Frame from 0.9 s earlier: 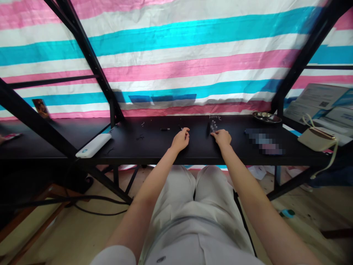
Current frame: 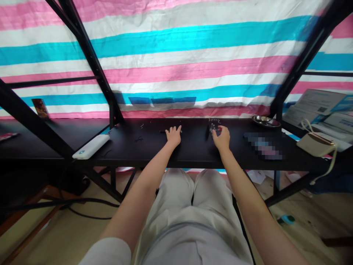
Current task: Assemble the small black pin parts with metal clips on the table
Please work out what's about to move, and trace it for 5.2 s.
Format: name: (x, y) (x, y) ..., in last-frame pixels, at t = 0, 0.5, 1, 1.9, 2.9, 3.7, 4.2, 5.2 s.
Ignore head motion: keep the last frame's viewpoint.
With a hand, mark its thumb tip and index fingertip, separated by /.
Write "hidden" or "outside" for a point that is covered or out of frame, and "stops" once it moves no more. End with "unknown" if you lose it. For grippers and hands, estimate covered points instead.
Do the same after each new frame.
small black pin part with grey tip: (180, 132) (180, 130) (186, 130) (194, 134) (193, 136) (193, 134) (195, 134) (210, 137)
left hand: (178, 135)/(181, 126) (179, 131)/(183, 130) (185, 131)/(186, 131) (192, 135)/(191, 132) (189, 132)/(189, 136) (187, 131)/(187, 135) (181, 128)/(182, 131) (190, 138)/(194, 135)
right hand: (214, 131)/(218, 127) (214, 131)/(216, 127) (216, 130)/(218, 127) (199, 136)/(197, 135) (197, 137)/(196, 137) (199, 137)/(196, 133) (199, 137)/(196, 134) (207, 138)/(209, 141)

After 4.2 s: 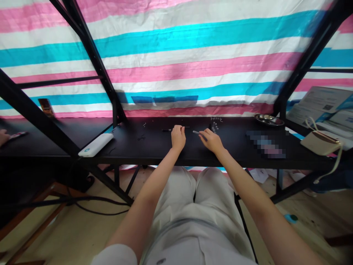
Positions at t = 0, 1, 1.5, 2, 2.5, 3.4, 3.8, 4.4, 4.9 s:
small black pin part with grey tip: (197, 132) (212, 135) (212, 136) (214, 136) (215, 135) hidden hidden hidden hidden
small black pin part with grey tip: (167, 130) (167, 130) (167, 130) (167, 130) (167, 130) (167, 130) (177, 130) (196, 135) (196, 137)
left hand: (183, 127)/(184, 130) (192, 137)/(197, 133) (192, 138)/(197, 134) (191, 138)/(197, 134) (191, 138)/(196, 133) (166, 131)/(169, 128) (174, 132)/(175, 131) (191, 136)/(194, 135) (192, 138)/(196, 137)
right hand: (201, 136)/(198, 133) (209, 136)/(211, 139) (209, 137)/(210, 138) (212, 137)/(215, 139) (213, 137)/(216, 138) (221, 130)/(220, 128) (220, 129)/(218, 128) (199, 139)/(197, 136) (199, 139)/(197, 138)

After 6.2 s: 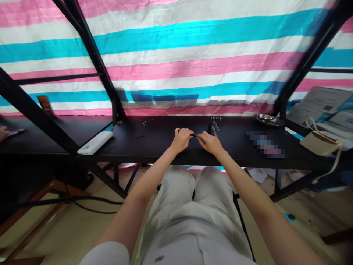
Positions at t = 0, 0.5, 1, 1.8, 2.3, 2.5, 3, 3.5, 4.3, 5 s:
small black pin part with grey tip: (195, 135) (194, 133) (211, 128) (217, 136) (217, 136) (217, 136) (217, 136) hidden hidden hidden
small black pin part with metal clip: hidden hidden hidden hidden hidden hidden hidden (210, 132) (195, 129) (187, 125)
left hand: (191, 135)/(193, 135) (188, 133)/(189, 132) (183, 132)/(183, 130) (209, 138)/(209, 136) (209, 139)/(207, 138) (210, 139)/(208, 138) (210, 138)/(207, 132) (208, 137)/(212, 131) (196, 129)/(195, 129) (185, 126)/(184, 126)
right hand: (198, 139)/(197, 136) (200, 137)/(199, 135) (211, 132)/(209, 128) (216, 136)/(219, 140) (216, 138)/(218, 140) (216, 138)/(218, 140) (215, 139)/(218, 140) (215, 139)/(218, 140) (215, 138)/(217, 140) (193, 127)/(191, 125)

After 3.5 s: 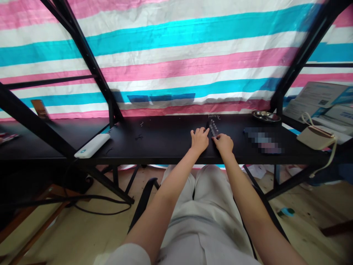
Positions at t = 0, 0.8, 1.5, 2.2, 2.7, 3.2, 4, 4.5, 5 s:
small black pin part with metal clip: (207, 130) (193, 128) (184, 125) (181, 125) (186, 128) (186, 129) (178, 130) (176, 127) (167, 127)
left hand: (206, 136)/(209, 130) (193, 128)/(192, 128) (182, 126)/(181, 126) (178, 125)/(178, 124) (182, 127)/(184, 123) (186, 129)/(185, 126) (180, 132)/(179, 131) (177, 130)/(175, 128) (169, 130)/(168, 131)
right hand: (213, 137)/(216, 138) (213, 136)/(214, 138) (190, 127)/(188, 125) (188, 131)/(187, 131) (189, 131)/(188, 130) (190, 131)/(187, 129) (189, 134)/(186, 131) stops

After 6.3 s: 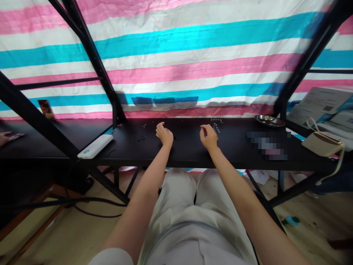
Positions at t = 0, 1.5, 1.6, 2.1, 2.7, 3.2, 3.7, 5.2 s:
small black pin part with metal clip: hidden (179, 135) (178, 133) (172, 130) stops
left hand: (165, 130)/(164, 123) (176, 135)/(178, 134) (175, 134)/(177, 133) (173, 131)/(172, 131) (171, 134)/(170, 133) (172, 134)/(171, 134) (174, 131)/(164, 122) (172, 133)/(171, 132)
right hand: (202, 129)/(199, 127) (220, 130)/(217, 128) (220, 130)/(218, 128) (221, 130)/(218, 128) (222, 130)/(219, 129) (227, 130)/(225, 128) (220, 135)/(225, 132) (218, 138)/(222, 136)

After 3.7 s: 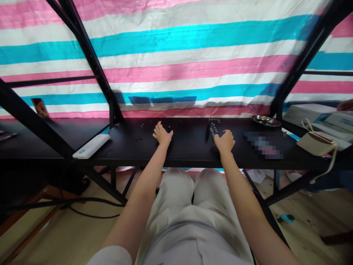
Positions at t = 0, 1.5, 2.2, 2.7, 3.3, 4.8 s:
small black pin part with metal clip: hidden hidden hidden (205, 133) (203, 136) (184, 131)
left hand: (171, 131)/(162, 122) (170, 132)/(169, 132) (169, 128)/(162, 115) (203, 140)/(206, 129) (202, 136)/(203, 135) (180, 132)/(181, 130)
right hand: (218, 135)/(223, 132) (215, 138)/(219, 136) (214, 139)/(218, 137) (214, 139)/(216, 138) (214, 139)/(215, 139) (191, 135)/(192, 135)

